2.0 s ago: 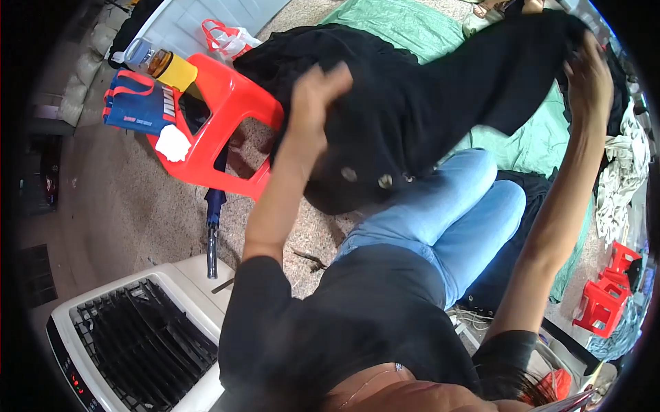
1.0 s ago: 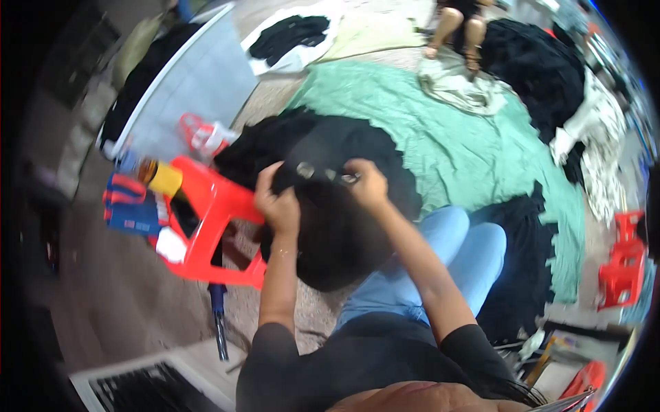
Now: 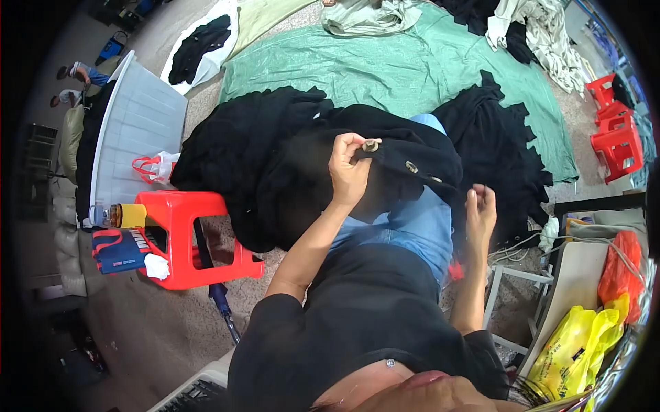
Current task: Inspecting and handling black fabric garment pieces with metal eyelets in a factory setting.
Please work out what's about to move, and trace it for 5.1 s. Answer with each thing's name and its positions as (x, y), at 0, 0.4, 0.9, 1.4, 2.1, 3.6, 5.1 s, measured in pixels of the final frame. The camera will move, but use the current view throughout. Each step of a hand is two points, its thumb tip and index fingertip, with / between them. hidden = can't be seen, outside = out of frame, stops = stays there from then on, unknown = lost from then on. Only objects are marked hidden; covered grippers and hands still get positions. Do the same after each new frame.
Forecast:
small thread snips: (478, 197) (416, 166) (406, 170) (414, 166) (416, 168) hidden (415, 177)
left hand: (371, 154)/(363, 141) (386, 163)/(376, 154) (388, 167)/(383, 158) (390, 167)/(386, 160) (394, 168)/(389, 162) (379, 170)/(384, 156) (387, 182)/(395, 172)
right hand: (470, 192)/(474, 186) (418, 171)/(420, 160) (406, 174)/(411, 167) (413, 171)/(417, 166) (416, 172)/(421, 166) (394, 200)/(388, 196) (404, 174)/(397, 160)

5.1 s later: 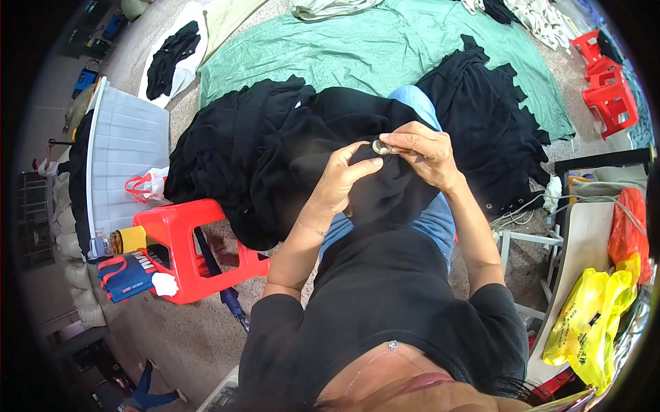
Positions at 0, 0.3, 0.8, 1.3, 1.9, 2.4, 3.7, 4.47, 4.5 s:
small thread snips: (407, 152) (412, 151) (407, 144) (399, 154) (397, 155) (398, 154) (392, 152) (452, 133) (460, 132)
left hand: (379, 161)/(386, 150) (384, 159)/(377, 136) (375, 156)/(372, 144) (379, 158)/(376, 145) (379, 158)/(375, 145) (376, 158)/(373, 145) (374, 156)/(368, 142) stops
right hand: (395, 150)/(386, 137) (391, 146)/(388, 143) (408, 146)/(406, 139) (396, 157)/(401, 150) (395, 158)/(402, 151) (394, 157)/(400, 151) (390, 153)/(395, 149) (438, 128)/(430, 136) (440, 123)/(432, 130)

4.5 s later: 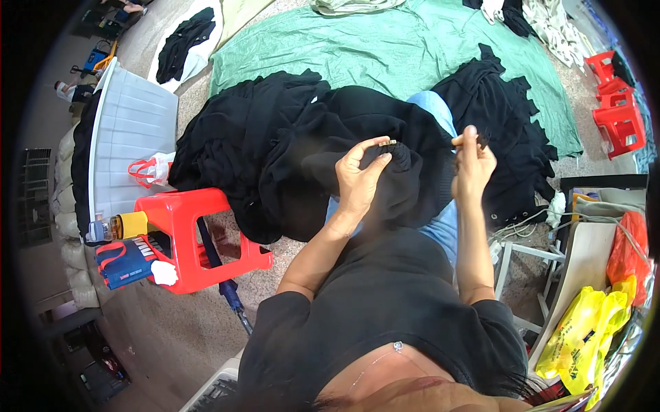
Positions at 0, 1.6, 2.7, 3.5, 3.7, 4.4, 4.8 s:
black buttoned garment: (366, 160) (363, 157) (361, 159) (372, 162) (370, 173) (362, 158) (365, 157)
small thread snips: (477, 142) (405, 149) (393, 114) (401, 138) (419, 148) (406, 149) (406, 150)
left hand: (389, 155)/(386, 139) (367, 127)/(366, 121) (371, 126)/(369, 120) (383, 151)/(375, 128) (383, 163)/(384, 144) (379, 153)/(379, 142) (382, 156)/(379, 144)
right hand: (459, 131)/(450, 138) (391, 149)/(390, 138) (391, 116)/(394, 109) (411, 143)/(397, 134) (399, 151)/(401, 150) (406, 153)/(409, 144) (407, 154)/(408, 143)

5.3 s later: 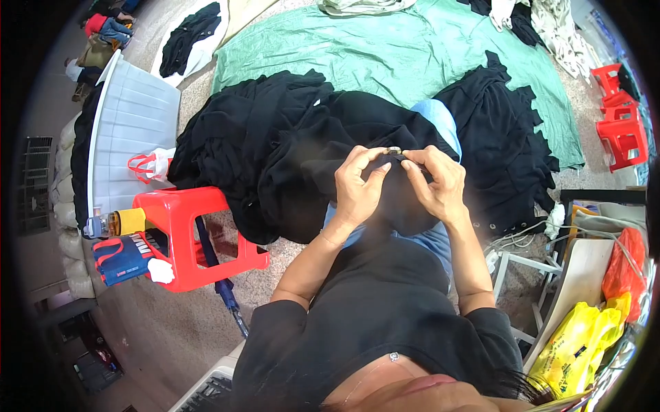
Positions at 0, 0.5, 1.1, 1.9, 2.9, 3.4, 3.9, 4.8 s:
small thread snips: (409, 160) (425, 155) (424, 158) (434, 122) (426, 165) (411, 169) (420, 159) (404, 165)
right hand: (408, 164)/(410, 156) (410, 152)/(412, 142) (406, 148)/(410, 128) (419, 119)/(427, 109) (409, 167)/(415, 147) (408, 164)/(402, 154) (414, 150)/(408, 143) (402, 168)/(407, 161)

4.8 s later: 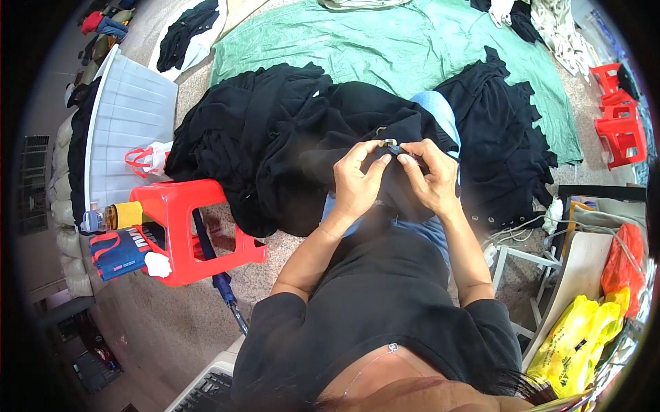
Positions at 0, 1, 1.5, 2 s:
small thread snips: (404, 153) (448, 97) (424, 147) (418, 153)
left hand: (386, 157)/(383, 145) (399, 176)/(400, 158) (388, 153)/(392, 151) (385, 149)/(392, 149)
right hand: (402, 157)/(407, 150) (433, 98)/(432, 101) (424, 155)/(427, 137) (417, 163)/(420, 147)

